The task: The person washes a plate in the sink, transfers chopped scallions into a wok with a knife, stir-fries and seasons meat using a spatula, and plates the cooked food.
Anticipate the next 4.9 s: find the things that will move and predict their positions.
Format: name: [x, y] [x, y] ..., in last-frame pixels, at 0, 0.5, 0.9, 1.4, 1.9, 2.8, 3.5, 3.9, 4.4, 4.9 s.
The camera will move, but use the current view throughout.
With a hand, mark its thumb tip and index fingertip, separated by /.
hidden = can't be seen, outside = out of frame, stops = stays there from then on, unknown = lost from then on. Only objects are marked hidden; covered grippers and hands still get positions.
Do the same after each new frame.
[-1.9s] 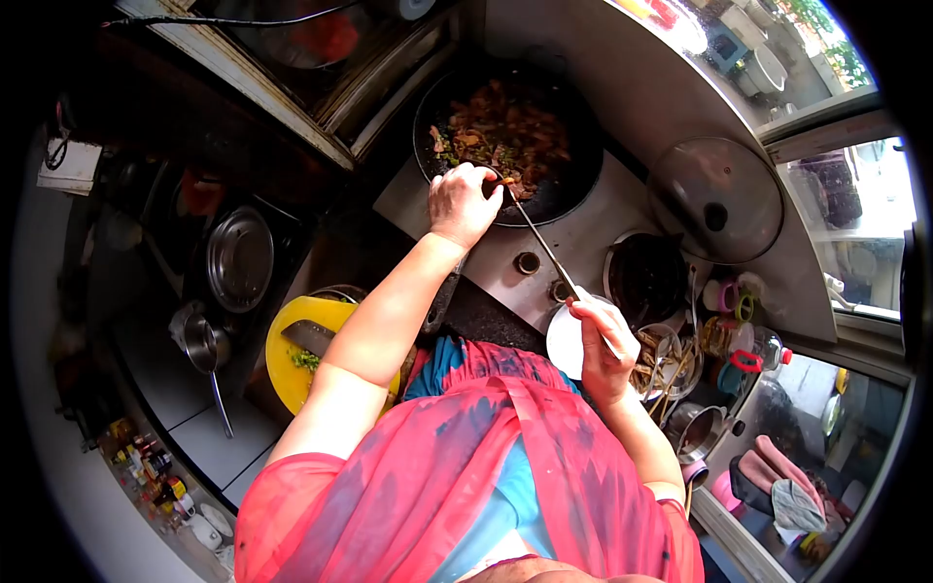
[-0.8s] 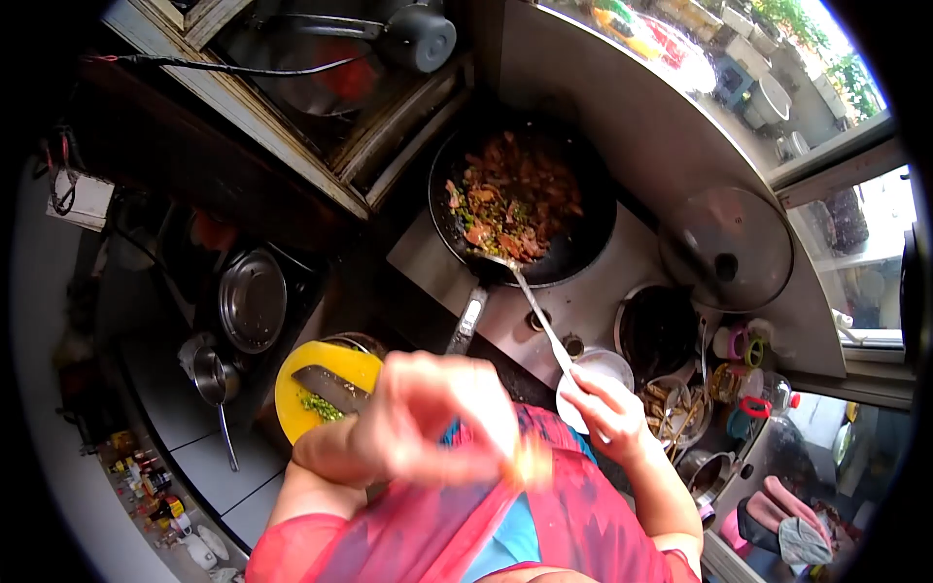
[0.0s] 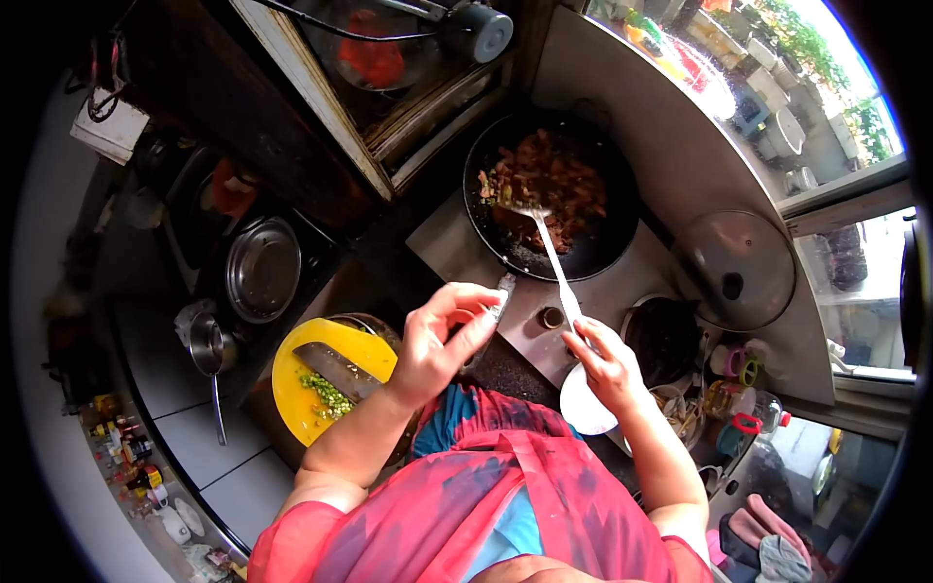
long metal spatula: [558, 271] [590, 237] [583, 279] [639, 222] [608, 207] [594, 233] [560, 200] [567, 287] [577, 226] [553, 264]
left hand: [488, 321]/[499, 302] [501, 324]/[506, 332] [497, 324]/[500, 329] [496, 324]/[494, 320] [496, 326]/[493, 314] [497, 325]/[493, 312] [497, 324]/[494, 314] [497, 324]/[494, 317] [497, 325]/[493, 325] [497, 323]/[493, 325]
right hand: [586, 352]/[568, 333] [610, 327]/[594, 302] [615, 387]/[597, 363] [664, 264]/[658, 243] [657, 226]/[648, 218] [650, 256]/[640, 248] [581, 252]/[573, 239] [608, 392]/[591, 366] [598, 317]/[582, 284] [585, 324]/[579, 308]

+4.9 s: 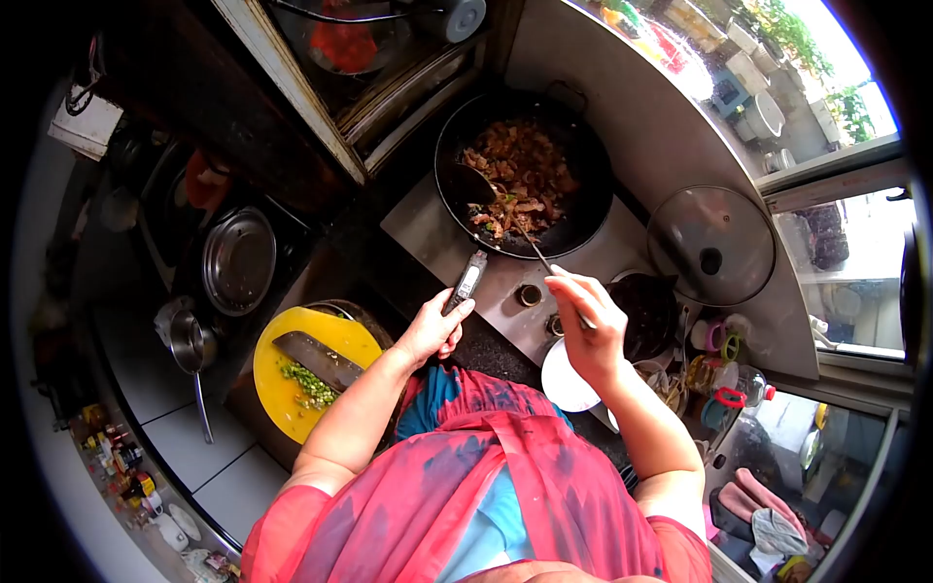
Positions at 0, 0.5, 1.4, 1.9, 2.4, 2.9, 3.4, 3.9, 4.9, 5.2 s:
long metal spatula: [528, 239] [535, 236] [531, 260] [531, 258] [531, 258] [531, 258] [531, 258] [531, 258] [490, 267] [493, 251]
small seasoning spoon: hidden hidden hidden hidden hidden hidden hidden [720, 310] [596, 158] [728, 304]
left hand: [474, 301]/[470, 303] [473, 303]/[472, 299] [449, 318]/[444, 303] [440, 322]/[431, 302] [435, 320]/[426, 300] [433, 320]/[423, 300] [433, 321]/[424, 301] [495, 326]/[496, 310] [465, 352]/[473, 368] [472, 332]/[482, 348]
right hand: [562, 297]/[555, 280] [558, 315]/[549, 296] [568, 349]/[560, 323] [715, 341]/[719, 339] [724, 332]/[723, 333] [716, 329]/[715, 332] [719, 345]/[716, 344] [722, 330]/[721, 326] [613, 176]/[610, 174] [728, 326]/[728, 324]

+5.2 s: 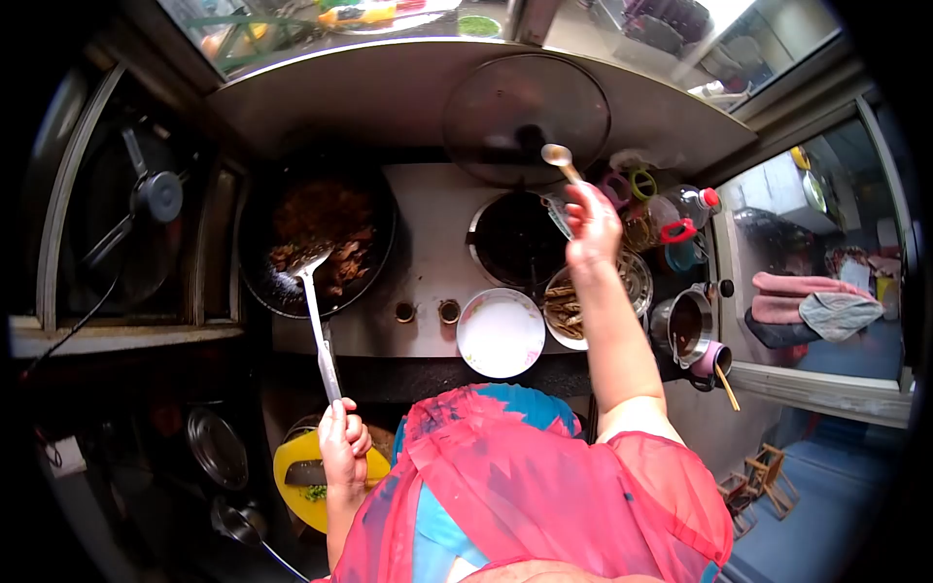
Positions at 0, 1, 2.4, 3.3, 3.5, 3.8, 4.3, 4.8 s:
long metal spatula: [316, 324] [340, 308] [333, 322] [307, 352] [305, 352] [307, 353] [309, 353] [320, 349]
clear and red seasoning packet: [639, 226] [634, 231] [293, 213] [267, 204] [276, 207] [279, 194] [296, 202] [360, 214]
left hand: [333, 401]/[350, 406] [382, 372]/[365, 357] [344, 372]/[335, 358] [319, 417]/[338, 417] [318, 419]/[337, 417] [320, 420]/[339, 418] [321, 419]/[342, 418] [335, 411]/[353, 407]
right hand: [584, 185]/[584, 182] [635, 238]/[636, 235] [308, 214]/[317, 213] [279, 202]/[295, 187] [284, 200]/[303, 184] [291, 195]/[311, 185] [306, 195]/[327, 194] [369, 219]/[365, 210]

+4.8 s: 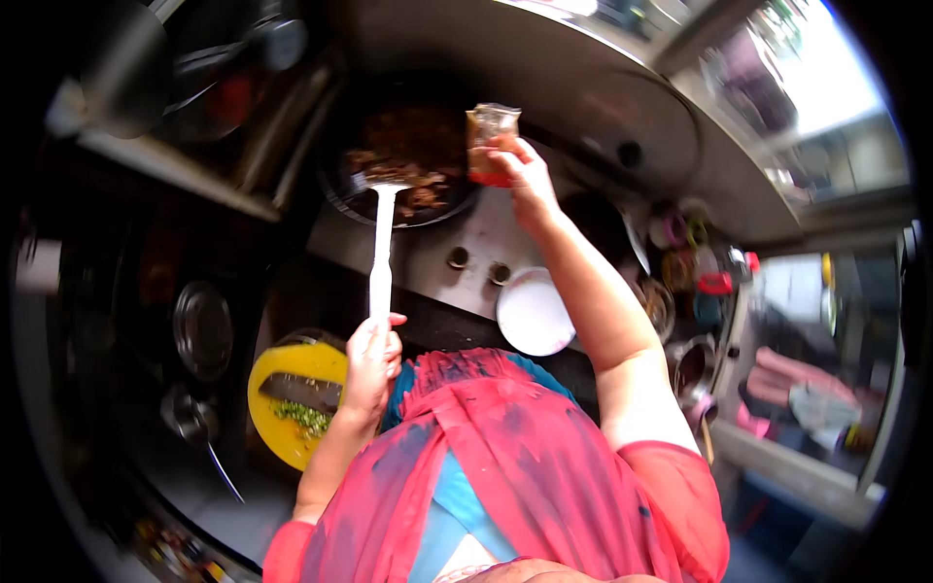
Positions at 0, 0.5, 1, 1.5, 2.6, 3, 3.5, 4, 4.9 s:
long metal spatula: [382, 255] [411, 222] [423, 231] [393, 232] [335, 266] [336, 261] [328, 258] [339, 272] [383, 239]
white floral bowl: [535, 312] [535, 312] [535, 312] [540, 313] [376, 144] [442, 102] [476, 149] [447, 133] [445, 104]
clear and red seasoning packet: [493, 143] [681, 253] [680, 267] stops
left hand: [383, 318]/[402, 322] [407, 279]/[426, 278] [423, 284]/[439, 280] [371, 292]/[393, 288] [326, 338]/[350, 335] [330, 331]/[352, 329] [321, 332]/[345, 329] [333, 342]/[356, 336] [399, 296]/[414, 284]
right hand: [493, 151]/[489, 144] [675, 254]/[676, 253] [645, 296]/[642, 294] [557, 341]/[551, 338] [405, 138]/[408, 151] [466, 106]/[460, 124] [520, 152]/[520, 162] [495, 115]/[493, 109] [519, 96]/[498, 68]

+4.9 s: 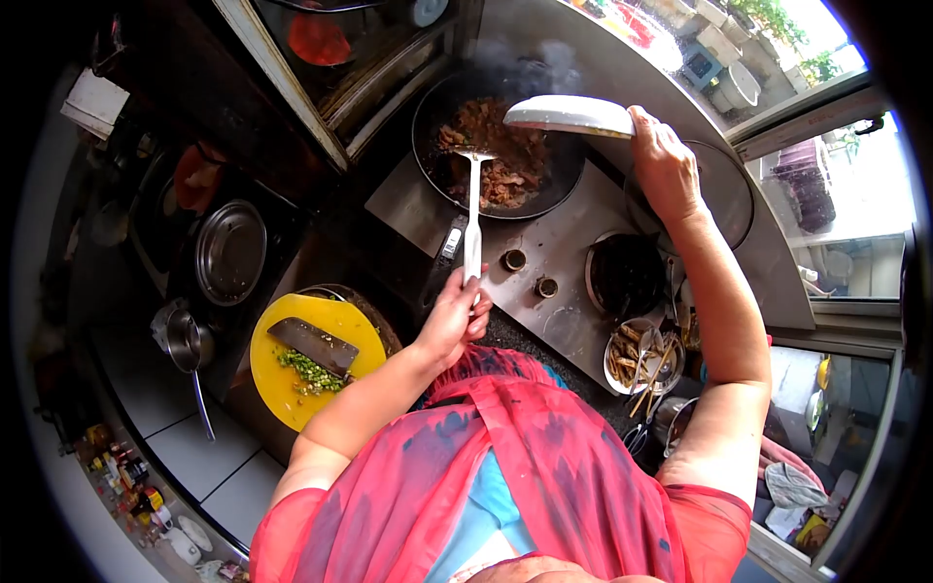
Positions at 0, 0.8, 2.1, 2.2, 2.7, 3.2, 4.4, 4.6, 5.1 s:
long metal spatula: [474, 219] [490, 224] [490, 224] [490, 224] [490, 224] [542, 193] [567, 201] [540, 171] [600, 138]
white floral bowl: [573, 118] [568, 116] [544, 125] [545, 123] [482, 196] [434, 263] [475, 256] [475, 260] [467, 254]
left hand: [475, 277]/[489, 271] [493, 302]/[479, 279] [462, 123]/[460, 104] [460, 114]/[461, 97] [418, 217]/[412, 184] [379, 284]/[382, 253] [425, 263]/[434, 233] [426, 264]/[433, 235] [422, 266]/[426, 237]
right hand: [642, 138]/[635, 108] [637, 135]/[633, 106] [608, 154]/[608, 136] [608, 150]/[608, 132] [547, 228]/[534, 231] [574, 258]/[561, 240] [615, 256]/[602, 241] [575, 224]/[561, 211] [637, 122]/[623, 122]

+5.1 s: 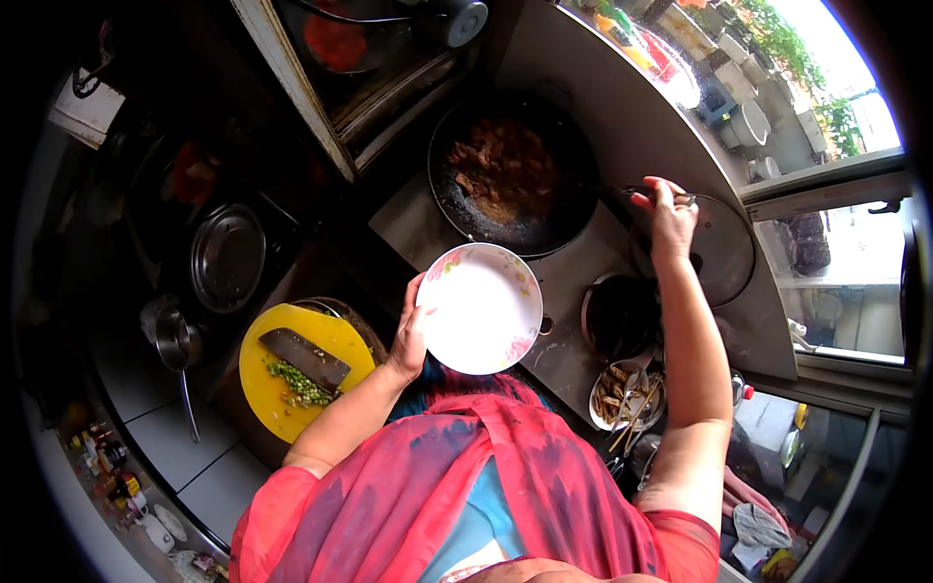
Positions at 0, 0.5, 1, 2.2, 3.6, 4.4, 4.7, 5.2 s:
long metal spatula: [620, 191] [588, 157] [494, 193] [619, 201] [549, 227] [549, 250] [552, 253] [536, 248]
right hand: [659, 181]/[645, 179] [613, 158]/[605, 153] [533, 236]/[514, 223] [657, 195]/[646, 192] [570, 293]/[558, 269] [581, 316]/[567, 299] [581, 330]/[565, 301] [568, 317]/[550, 288]

